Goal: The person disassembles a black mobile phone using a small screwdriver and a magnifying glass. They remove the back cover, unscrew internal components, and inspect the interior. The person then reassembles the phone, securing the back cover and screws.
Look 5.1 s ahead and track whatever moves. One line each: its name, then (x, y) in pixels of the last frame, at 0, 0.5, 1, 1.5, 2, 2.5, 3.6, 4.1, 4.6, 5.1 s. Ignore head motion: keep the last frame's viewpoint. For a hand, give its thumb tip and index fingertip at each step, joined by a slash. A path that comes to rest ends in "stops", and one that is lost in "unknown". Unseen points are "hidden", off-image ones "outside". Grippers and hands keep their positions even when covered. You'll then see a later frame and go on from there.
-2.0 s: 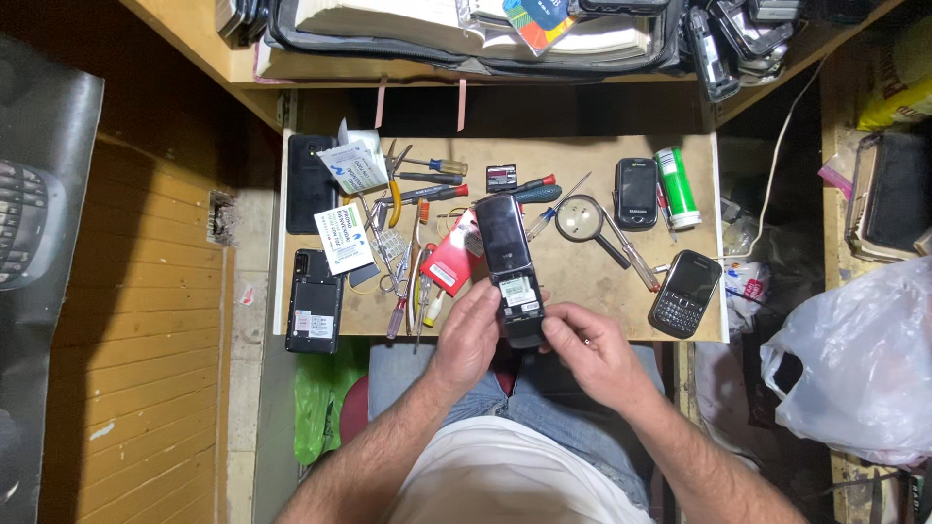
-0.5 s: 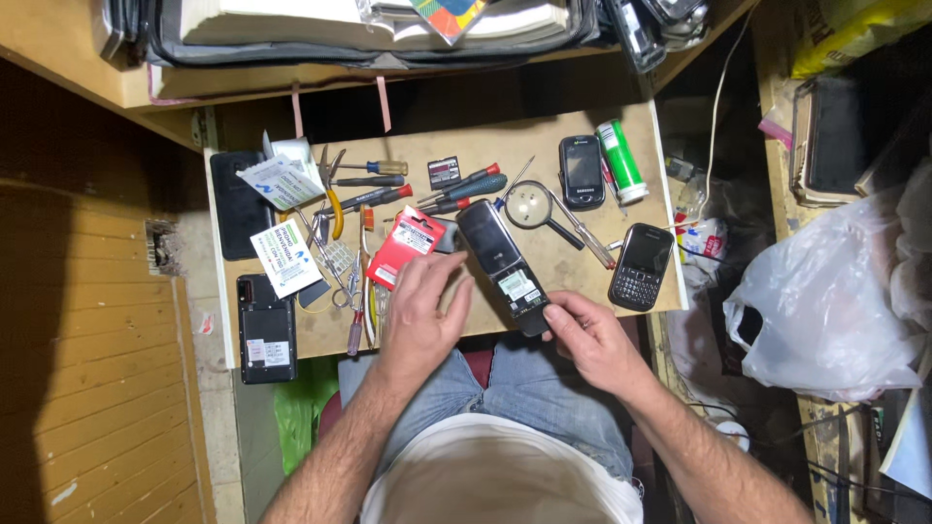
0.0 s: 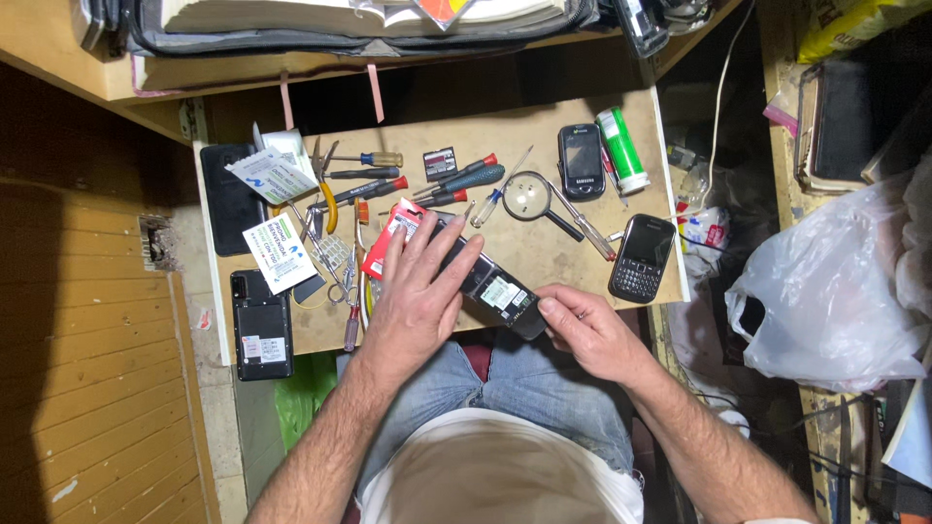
black flip phone: (486, 284) (488, 285) (487, 285) (487, 283) (486, 283) (484, 282) (509, 288) (502, 307) (490, 282) (493, 272)
left hand: (456, 285)/(481, 241) (459, 287)/(476, 246) (455, 286)/(468, 246) (455, 289)/(464, 249) (456, 291)/(453, 243) (460, 294)/(450, 237) (490, 318)/(476, 274) (502, 297)/(496, 294) (473, 285)/(477, 280) (485, 323)/(493, 309)
right hand: (544, 300)/(521, 301) (552, 291)/(528, 294) (560, 281)/(531, 286) (555, 281)/(532, 279) (557, 278)/(537, 276) (558, 279)/(538, 276) (570, 264)/(558, 258) (502, 258)/(497, 261) (557, 288)/(550, 287) (552, 260)/(554, 264)

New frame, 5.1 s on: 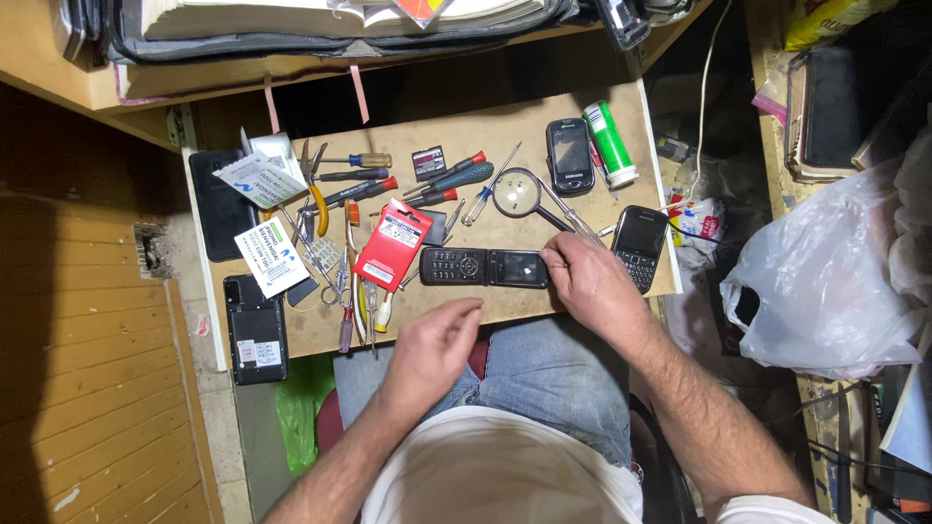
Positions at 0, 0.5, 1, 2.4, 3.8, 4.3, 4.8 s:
black flip phone: (486, 268) (481, 267) (481, 278) (469, 282) stops
small silver precision screwdriver: (582, 229) (584, 229) (584, 280) (533, 237) (515, 234) stops
left hand: (478, 318)/(487, 304) (494, 286)/(501, 261) (510, 296)/(513, 262) (503, 288)/(502, 257) stops
right hand: (545, 254)/(547, 258) (576, 277)/(577, 278) (575, 283)/(569, 260) (526, 234)/(524, 234) (509, 234)/(516, 236) (507, 239)/(515, 240) (505, 238)/(512, 245)

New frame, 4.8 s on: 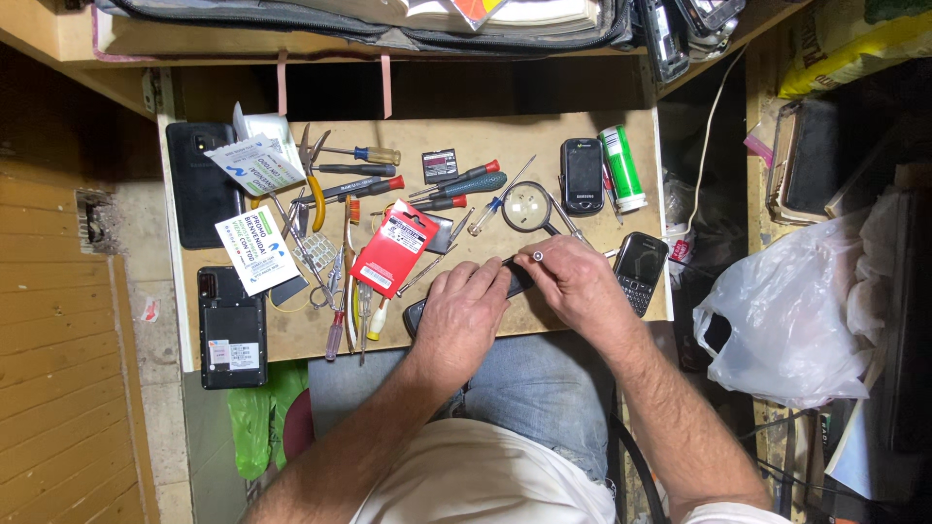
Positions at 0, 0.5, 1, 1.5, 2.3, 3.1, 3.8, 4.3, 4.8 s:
left hand: (505, 306)/(507, 273) (511, 308)/(509, 277) (531, 266)/(542, 253) (521, 262)/(528, 270) (514, 261)/(523, 264) (515, 259)/(518, 263) (505, 258)/(512, 266) stops
right hand: (519, 257)/(525, 264) (519, 259)/(520, 259) (526, 266)/(532, 273) (528, 259)/(548, 262) (525, 261)/(546, 267) (527, 267)/(534, 270) (515, 260)/(541, 264) stops

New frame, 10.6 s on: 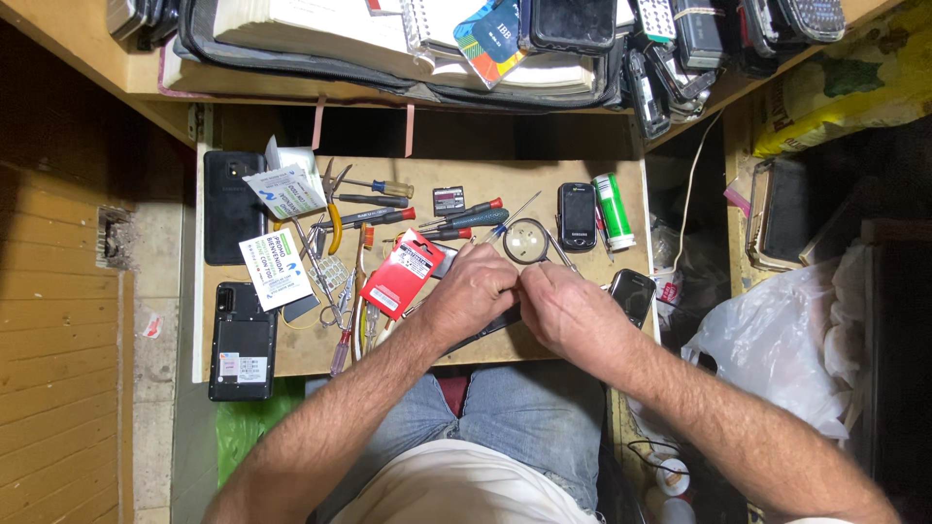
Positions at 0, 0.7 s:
left hand: (513, 293)/(511, 298) (502, 339)/(489, 308)

